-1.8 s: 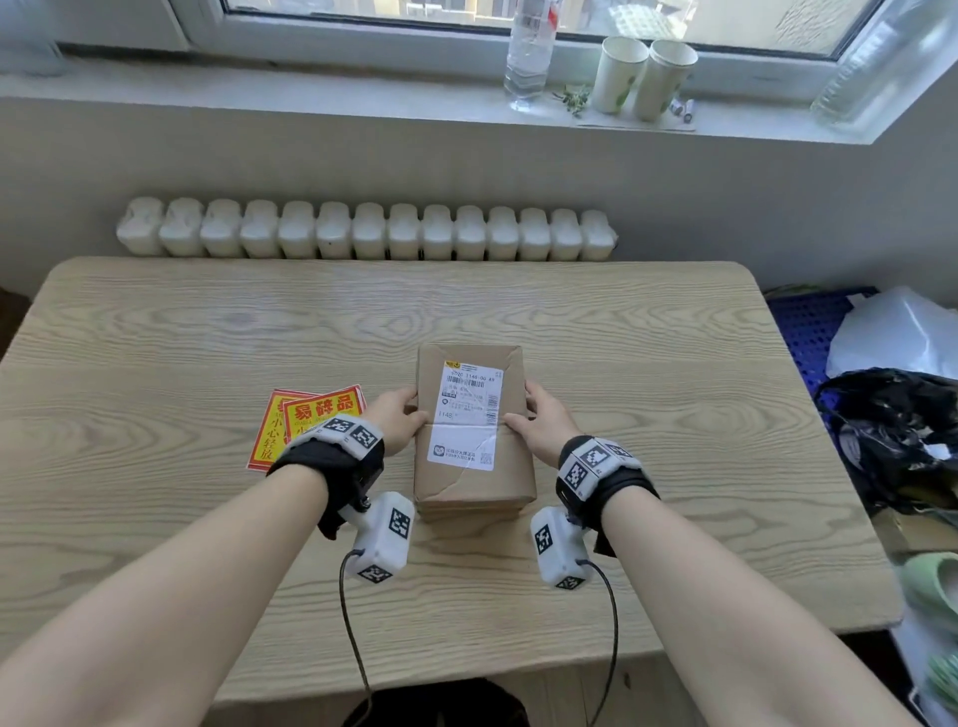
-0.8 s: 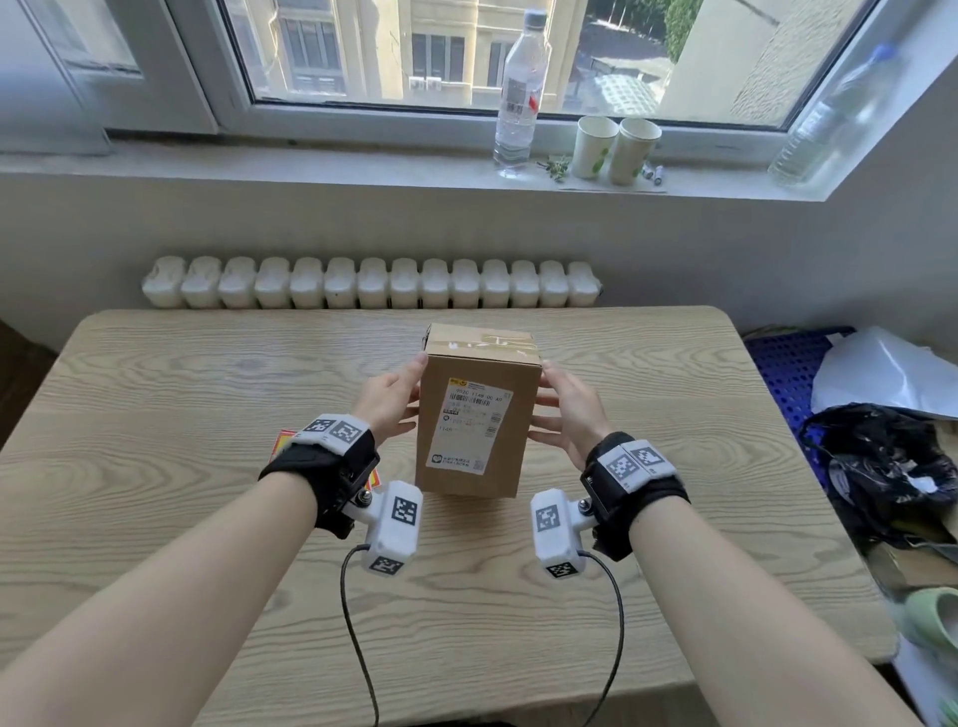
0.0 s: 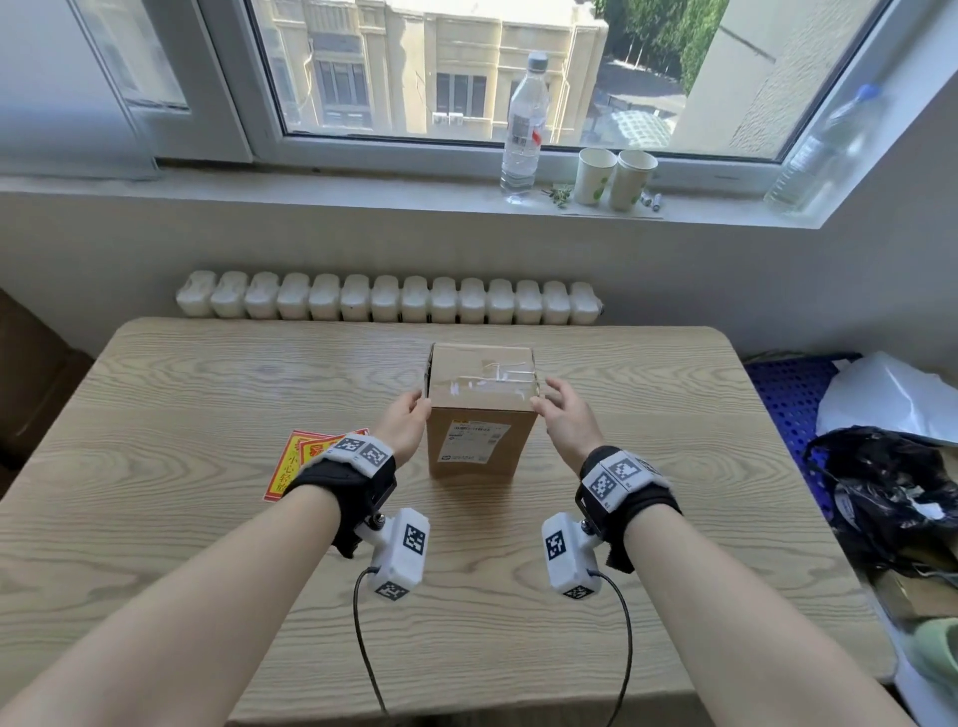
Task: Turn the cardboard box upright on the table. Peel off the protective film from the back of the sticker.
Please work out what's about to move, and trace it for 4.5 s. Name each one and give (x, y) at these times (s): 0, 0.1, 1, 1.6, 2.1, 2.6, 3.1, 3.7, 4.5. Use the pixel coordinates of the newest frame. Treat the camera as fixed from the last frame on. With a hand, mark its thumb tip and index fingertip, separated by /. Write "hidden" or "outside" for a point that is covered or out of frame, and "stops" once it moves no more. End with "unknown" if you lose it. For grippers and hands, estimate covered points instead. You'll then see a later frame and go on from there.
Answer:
red and yellow fragile sticker: (322, 453) (322, 453) (322, 453) (336, 462) (331, 457) (326, 424) (326, 413) (325, 395) (315, 394)
left hand: (427, 398)/(425, 391) (415, 396)/(400, 383) (237, 481)/(253, 458) (272, 512)/(292, 482) (275, 495)/(292, 469) (297, 413)/(310, 402) (307, 384)/(307, 387) (323, 366)/(330, 350) (314, 380)/(319, 367)
right hand: (531, 398)/(538, 378) (524, 388)/(537, 358) (327, 460)/(327, 433) (314, 503)/(327, 460) (316, 466)/(322, 468) (338, 399)/(334, 404) (337, 380)/(344, 364) (331, 351)/(319, 371) (314, 362)/(311, 362)

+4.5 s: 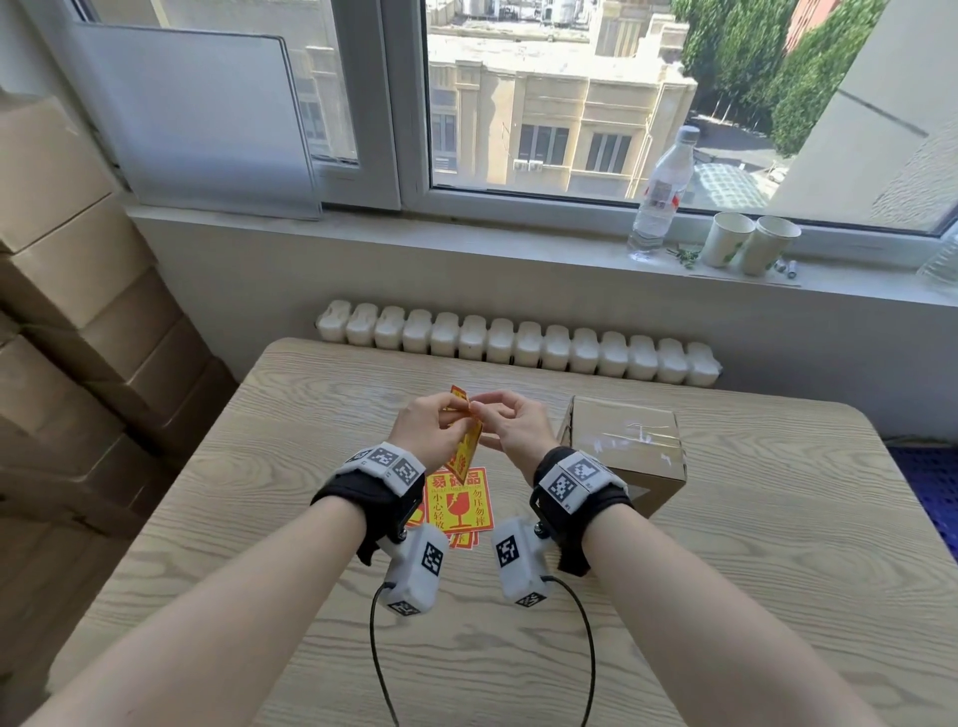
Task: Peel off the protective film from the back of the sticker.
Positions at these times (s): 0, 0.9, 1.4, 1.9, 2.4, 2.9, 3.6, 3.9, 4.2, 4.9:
red and yellow fragile sticker: (465, 435) (457, 440) (450, 444) (429, 442) (392, 447) (379, 446) (364, 441) (364, 440) (335, 431) (364, 445)
white sticker backing film: hidden hidden hidden (453, 440) (443, 447) (437, 446) (451, 453) (458, 464) (476, 479) (438, 498)
left hand: (470, 421)/(472, 408) (465, 424)/(464, 425) (454, 432)/(455, 432) (405, 428)/(407, 430) (362, 425)/(365, 426) (346, 426)/(350, 428) (320, 425)/(326, 425) (318, 428)/(324, 429) (294, 427)/(303, 427) (334, 434)/(336, 438)
right hand: (472, 405)/(470, 404) (470, 416)/(468, 422) (455, 429)/(455, 432) (474, 432)/(470, 438) (472, 443)/(471, 447) (468, 441)/(466, 447) (488, 456)/(485, 459) (490, 466)/(488, 469) (505, 475)/(501, 475) (462, 498)/(462, 500)

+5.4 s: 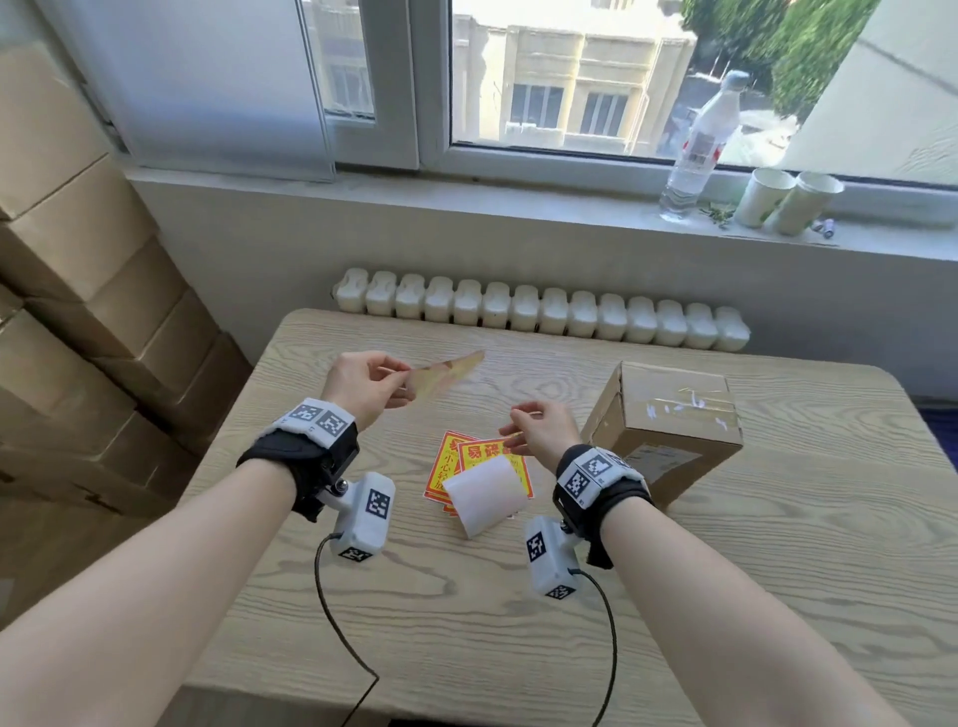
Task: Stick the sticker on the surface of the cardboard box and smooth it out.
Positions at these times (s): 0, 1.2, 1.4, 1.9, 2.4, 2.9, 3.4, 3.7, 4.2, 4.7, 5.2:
red and yellow fragile sticker: (445, 375) (683, 348) (710, 360) (709, 378) (695, 387) (693, 392) stops
left hand: (406, 374)/(412, 379) (627, 365)/(607, 334) (650, 366)/(648, 364) (651, 377)/(649, 380) (645, 388)/(636, 390) (645, 388)/(630, 388) (646, 393)/(628, 389) (680, 395)/(666, 363) (675, 403)/(662, 365) (675, 399)/(663, 359) (670, 388)/(660, 354)
right hand: (514, 412)/(509, 412) (699, 372)/(702, 370) (718, 381)/(728, 380) (711, 393)/(726, 397) (706, 398)/(736, 386) (705, 402)/(737, 384) (706, 405)/(740, 400) (701, 392)/(697, 379) (699, 393)/(710, 367) (699, 385)/(711, 359) (685, 377)/(687, 343)

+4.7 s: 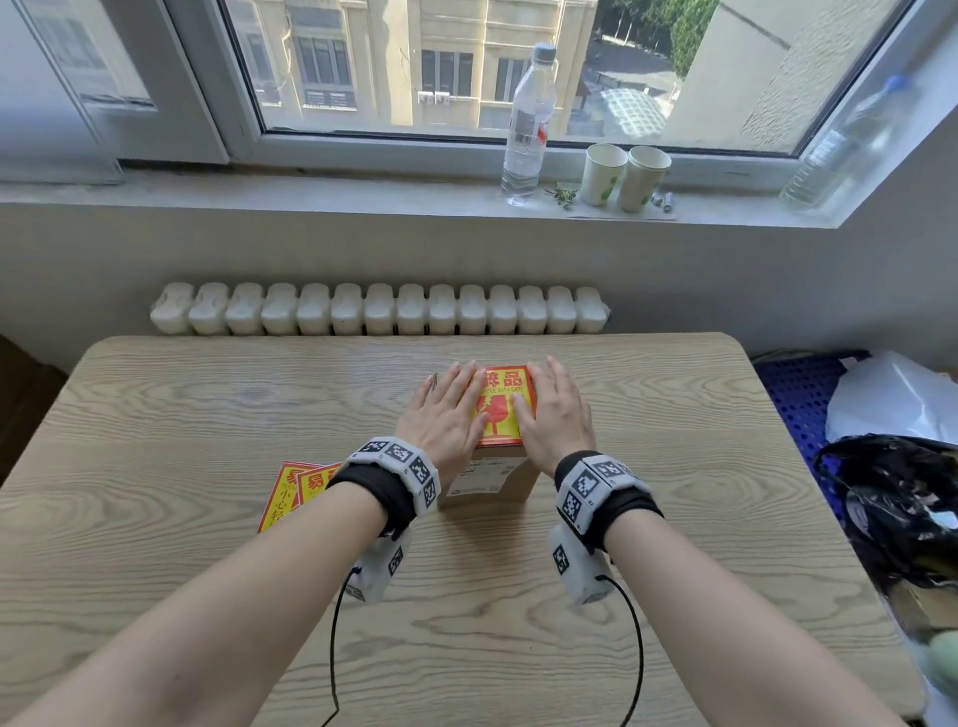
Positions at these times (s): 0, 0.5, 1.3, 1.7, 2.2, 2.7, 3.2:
left hand: (488, 411)/(482, 367) (483, 400)/(479, 361) (477, 398)/(463, 370) (473, 402)/(461, 359) (473, 432)/(466, 384) (470, 429)/(463, 382) (482, 433)/(475, 380)
right hand: (516, 392)/(533, 360) (494, 387)/(501, 348) (502, 395)/(516, 371) (498, 407)/(506, 359) (491, 423)/(497, 378) (507, 419)/(519, 375) (492, 426)/(495, 379)

